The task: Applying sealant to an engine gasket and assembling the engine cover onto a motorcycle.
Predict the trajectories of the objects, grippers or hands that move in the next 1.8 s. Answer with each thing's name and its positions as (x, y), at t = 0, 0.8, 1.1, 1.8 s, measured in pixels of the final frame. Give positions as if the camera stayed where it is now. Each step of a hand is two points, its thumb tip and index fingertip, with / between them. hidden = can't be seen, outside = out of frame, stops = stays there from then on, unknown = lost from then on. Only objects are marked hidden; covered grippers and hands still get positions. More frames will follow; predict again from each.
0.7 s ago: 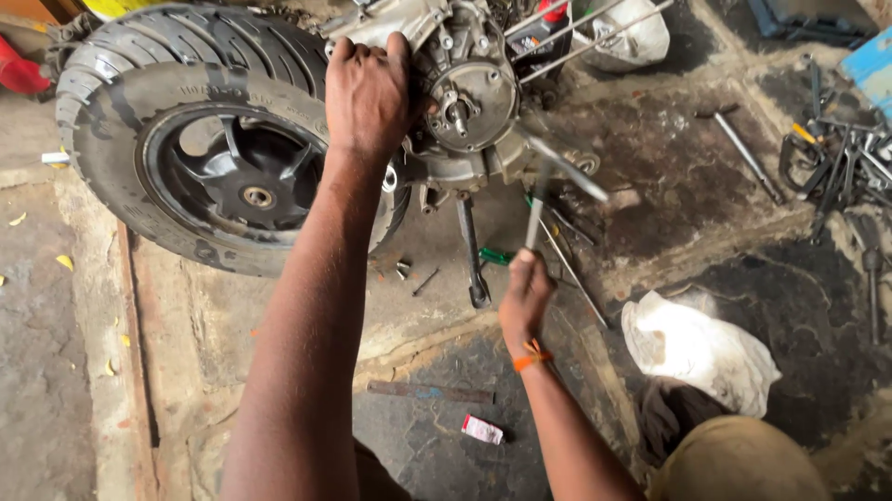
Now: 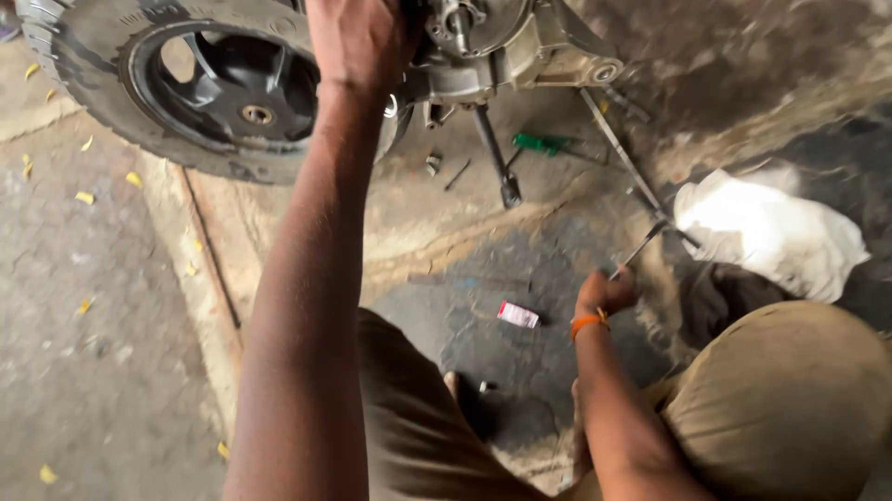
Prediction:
T-handle socket wrench: (641, 246) (606, 176) stops
motorcycle engine with rear wheel: (338, 16) (342, 38) (337, 35) (320, 9)
small dark bolt: (457, 174) hidden hidden (523, 154)
right hand: (606, 270)/(618, 268) (418, 180)/(424, 186) (412, 185)/(418, 187) (503, 155)/(504, 163)

